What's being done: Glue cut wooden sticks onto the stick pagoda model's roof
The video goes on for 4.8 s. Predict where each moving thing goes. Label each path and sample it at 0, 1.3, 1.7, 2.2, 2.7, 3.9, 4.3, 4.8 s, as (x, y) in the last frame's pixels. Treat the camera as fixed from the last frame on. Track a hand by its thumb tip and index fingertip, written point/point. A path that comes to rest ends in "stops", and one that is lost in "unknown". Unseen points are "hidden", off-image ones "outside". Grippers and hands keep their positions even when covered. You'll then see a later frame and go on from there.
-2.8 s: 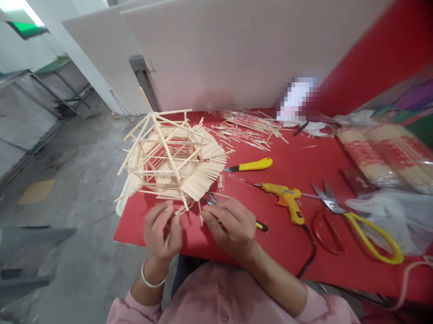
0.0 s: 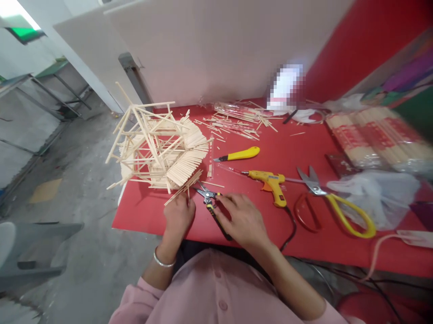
thin wooden stick: hidden hidden hidden hidden (178, 200) (187, 204) (182, 191) (180, 190)
left hand: (189, 199)/(186, 199) (189, 199)/(188, 201) (188, 199)/(188, 202) (189, 198)/(186, 190) (177, 206)/(179, 203) (186, 201)/(185, 204) (174, 196)/(173, 201) (158, 188)/(164, 177)
right hand: (215, 209)/(216, 198) (209, 202)/(207, 204) (203, 180)/(201, 180) (199, 180)/(198, 176) (196, 190)/(195, 190) (201, 219)/(196, 215) (192, 200)/(189, 199) (190, 198)/(187, 198)

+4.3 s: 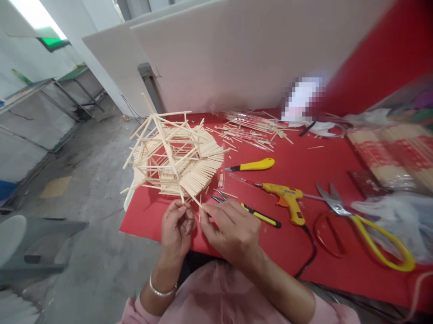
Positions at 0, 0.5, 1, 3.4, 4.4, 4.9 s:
left hand: (187, 205)/(185, 210) (171, 196)/(176, 185) (173, 199)/(178, 184) (173, 202)/(176, 184) unknown
right hand: (206, 212)/(203, 211) (203, 209)/(201, 209) (203, 208)/(199, 201) (197, 201)/(196, 199) stops

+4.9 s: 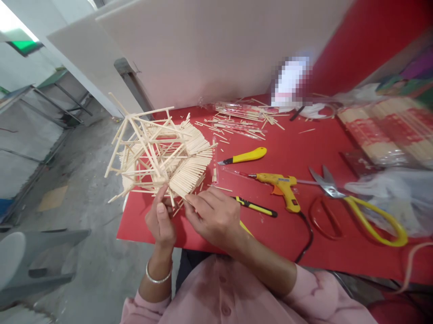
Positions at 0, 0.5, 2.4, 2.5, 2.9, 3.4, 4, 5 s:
thin wooden stick: (182, 196) (177, 228) (181, 195) (181, 195) (184, 198) (183, 198) (184, 199) (190, 205)
right hand: (188, 202)/(187, 200) (200, 233)/(191, 232) (188, 201)/(186, 199) (188, 202)/(187, 199) (189, 201)/(188, 199) (187, 201)/(188, 203) (187, 202)/(188, 203) (193, 207)/(193, 211)

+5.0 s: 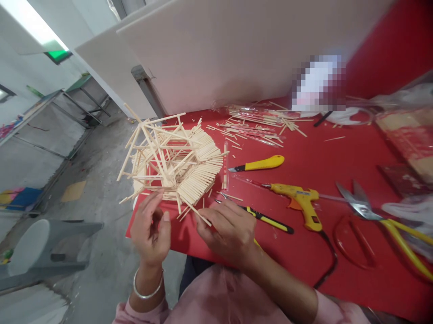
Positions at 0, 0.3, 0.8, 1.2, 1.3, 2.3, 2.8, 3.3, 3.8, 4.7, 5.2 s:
black and yellow snips: (249, 211) (249, 211) (249, 211) (244, 219) (247, 221) (248, 242) (250, 244) (248, 249) (253, 257) (239, 217) (239, 217)
large scissors with red and yellow handles: (376, 224) (376, 224) (376, 224) (376, 224) (376, 224) (376, 224) (376, 224) (376, 224) (376, 224) (376, 224) (360, 214)
thin wooden stick: (198, 213) (225, 250) (248, 260) (209, 222) (208, 219) (226, 220) (229, 221) (229, 227) (223, 224) (212, 225) (230, 236)
right hand: (201, 216)/(200, 220) (222, 244)/(222, 252) (245, 259)/(245, 260) (253, 243)/(257, 215) (257, 243)/(258, 217) (268, 276)/(248, 228) (265, 280)/(247, 235) (264, 284)/(246, 239) (276, 306)/(240, 250) (250, 235)/(254, 213) (352, 230)/(380, 212)

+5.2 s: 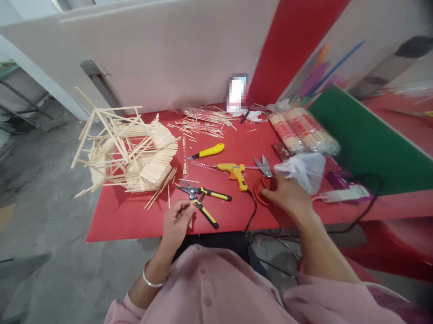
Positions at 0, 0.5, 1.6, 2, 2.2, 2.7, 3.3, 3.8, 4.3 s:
large scissors with red and yellow handles: (267, 176) (283, 222) (194, 229) (198, 228) (198, 228) (196, 229) (186, 231) (165, 215) (167, 209)
thin wooden stick: (189, 205) (188, 208) (163, 217) (166, 215) (164, 216) (159, 217) (154, 219) (149, 211) (155, 207)
left hand: (193, 205)/(193, 206) (187, 208)/(191, 210) (167, 217)/(174, 222) (166, 216)/(174, 219) (167, 216)/(174, 221) (165, 217)/(173, 220) (153, 219)/(159, 219) (150, 211)/(153, 214) (156, 207)/(156, 214)
right hand: (262, 185)/(274, 172) (255, 233)/(253, 206) (188, 236)/(188, 224) (194, 239)/(192, 220) (191, 239)/(193, 225) (189, 239)/(191, 226) (178, 232)/(181, 220) (168, 217)/(164, 207) (172, 218)/(168, 212)

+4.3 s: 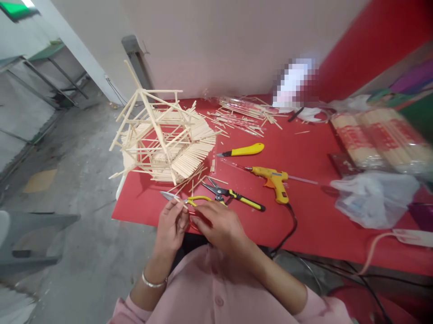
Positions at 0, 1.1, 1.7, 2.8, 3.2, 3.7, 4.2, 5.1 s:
large scissors with red and yellow handles: (191, 205) (191, 225) (191, 224) (196, 205) stops
yellow hot glue gun: (274, 180) (274, 180) (274, 180) (274, 180) (274, 180) (274, 180) (274, 179) (314, 167)
thin wooden stick: (181, 202) (163, 211) (165, 211) (205, 201) (196, 197) (192, 201) (187, 196) (184, 189)
left hand: (183, 202)/(180, 208) (165, 210)/(165, 209) (166, 208)/(168, 208) (204, 207)/(198, 197) (185, 205)/(193, 200) (190, 203)/(193, 199) (190, 196)/(188, 199) (189, 191)/(185, 193)
right hand: (196, 216)/(192, 208) (183, 233)/(183, 208) (185, 229)/(185, 210) (215, 208)/(211, 206) (206, 204)/(203, 204) (236, 194)/(235, 191) (277, 186)/(283, 187) (306, 185)/(319, 192)

